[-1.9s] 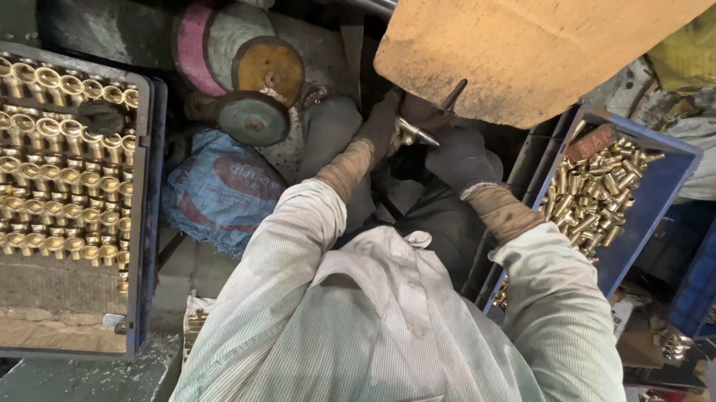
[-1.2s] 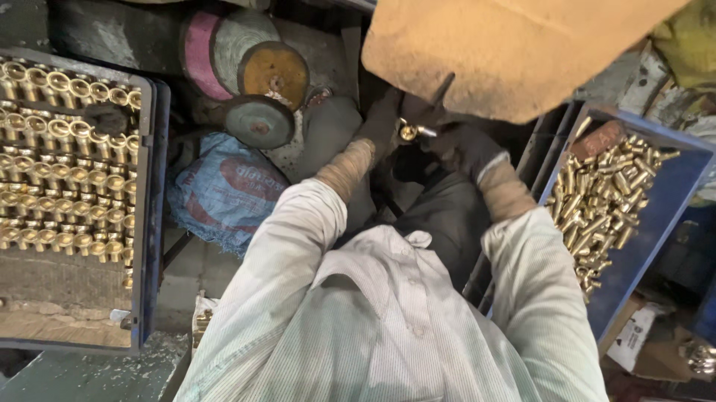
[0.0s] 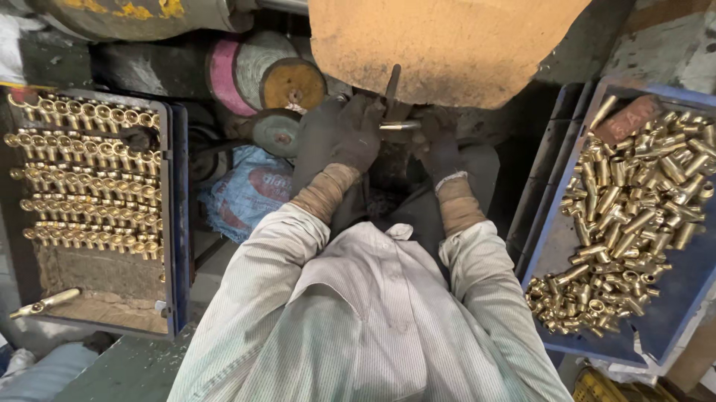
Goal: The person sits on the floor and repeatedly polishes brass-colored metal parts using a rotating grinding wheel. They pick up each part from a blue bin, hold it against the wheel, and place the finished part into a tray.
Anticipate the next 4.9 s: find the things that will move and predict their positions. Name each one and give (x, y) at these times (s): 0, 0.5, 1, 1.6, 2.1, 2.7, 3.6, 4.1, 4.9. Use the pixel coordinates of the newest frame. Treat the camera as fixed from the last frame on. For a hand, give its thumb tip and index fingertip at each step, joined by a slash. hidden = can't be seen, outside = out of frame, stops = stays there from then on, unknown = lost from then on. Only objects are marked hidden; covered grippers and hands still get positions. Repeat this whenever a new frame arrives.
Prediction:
brass tee fitting: (392, 127) (390, 123) (386, 129) (384, 131) (408, 127) (384, 149) (398, 168) (394, 123) (401, 120)
steel holding rod: (412, 126) (413, 117) (403, 123) (409, 149) (424, 133) (404, 197) (401, 223) (415, 141) (416, 122)
left hand: (374, 108)/(372, 107) (373, 120)/(369, 101) (369, 110)/(366, 97) (372, 105)/(370, 114) (396, 98)/(402, 102) (383, 99)/(388, 103) (413, 115)/(420, 119) (386, 100)/(387, 96) (381, 75)/(396, 95)
right hand: (427, 119)/(426, 120) (425, 106)/(419, 114) (412, 117)/(407, 119) (421, 169)/(426, 155) (434, 141)/(440, 140) (402, 210)/(402, 192) (390, 244)/(417, 229) (406, 146)/(420, 143) (432, 118)/(430, 117)

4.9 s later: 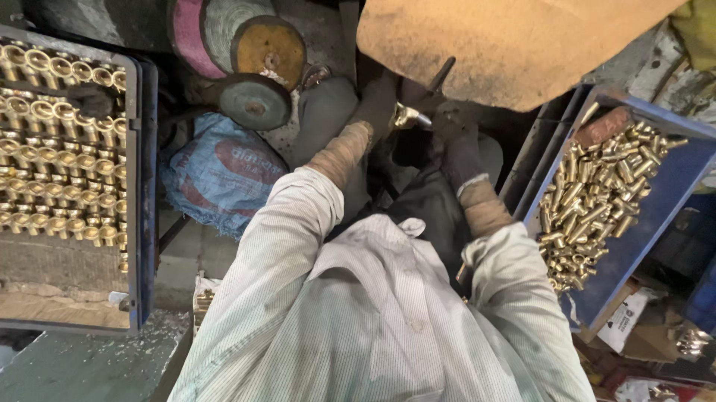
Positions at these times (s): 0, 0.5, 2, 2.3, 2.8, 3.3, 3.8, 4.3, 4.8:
brass tee fitting: (404, 115) (407, 164) (394, 114) (394, 117) (395, 119) (402, 122) (388, 115) (387, 118) (394, 118)
steel holding rod: (423, 119) (413, 222) (423, 130) (414, 121) (422, 123) (441, 135) (415, 120) (406, 121) (400, 114)
left hand: (389, 65)/(398, 87) (406, 111)/(414, 113) (379, 84)/(382, 94) (381, 92)/(382, 94) (381, 85)/(386, 96) (389, 110)/(386, 108) (380, 90)/(371, 105) (371, 111)/(372, 89) (422, 114)/(427, 95)
right hand: (440, 118)/(437, 116) (397, 238)/(419, 206) (422, 136)/(427, 129) (428, 129)/(431, 127) (440, 115)/(437, 118) (444, 147)/(444, 136) (414, 126)/(419, 113) (414, 124)/(420, 117) (416, 109)/(417, 106)

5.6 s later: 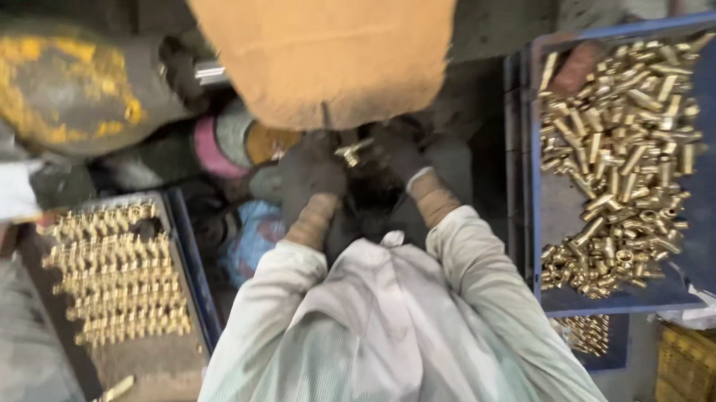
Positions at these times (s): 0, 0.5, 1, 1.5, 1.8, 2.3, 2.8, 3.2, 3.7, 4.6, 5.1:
brass tee fitting: (349, 153) (350, 155) (342, 155) (332, 160) (347, 167) (342, 167) (350, 154) (345, 133) (364, 127) (362, 126) (367, 129)
steel holding rod: (365, 144) (366, 143) (352, 145) (366, 156) (374, 180) (374, 178) (383, 162) (368, 131) (382, 125) stops
left hand: (338, 155)/(333, 140) (340, 160)/(325, 141) (368, 142)/(369, 123) (343, 143)/(348, 125) (335, 142)/(344, 124) (327, 166)/(340, 149) (322, 142)/(329, 134) (322, 128)/(327, 133) (345, 126)/(348, 121) (347, 138)/(347, 119) (350, 132)/(349, 118)
right hand: (376, 128)/(372, 140) (377, 126)/(376, 134) (356, 131)/(358, 128) (371, 164)/(364, 146) (369, 203)/(366, 183) (371, 196)/(369, 177) (377, 176)/(376, 146) (378, 141)/(380, 132) (386, 129)/(382, 121) (381, 134)/(375, 114) (387, 128)/(386, 117)

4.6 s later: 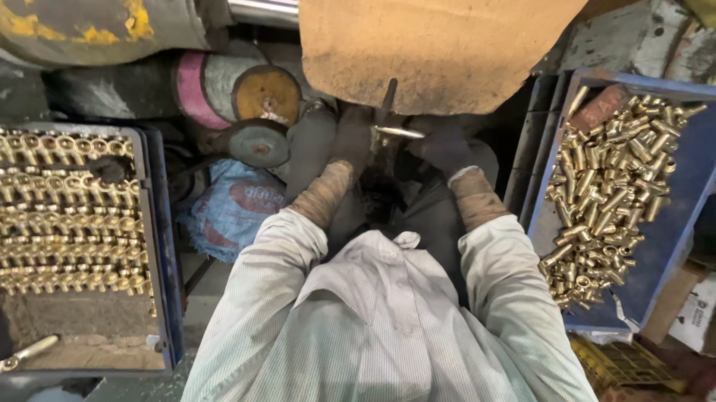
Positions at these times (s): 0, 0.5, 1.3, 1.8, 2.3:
brass tee fitting: (388, 132) (390, 134) (387, 136) (367, 129) (387, 133)
steel holding rod: (413, 134) (410, 133) (405, 131) (392, 136) (402, 141)
left hand: (367, 137)/(373, 118) (368, 130)/(372, 115) (372, 131)/(375, 114) (346, 98)/(356, 111) (369, 96)/(384, 108)
right hand: (408, 147)/(408, 126) (415, 143)/(415, 130) (421, 145)/(415, 144) (387, 145)/(392, 126) (405, 154)/(406, 134)

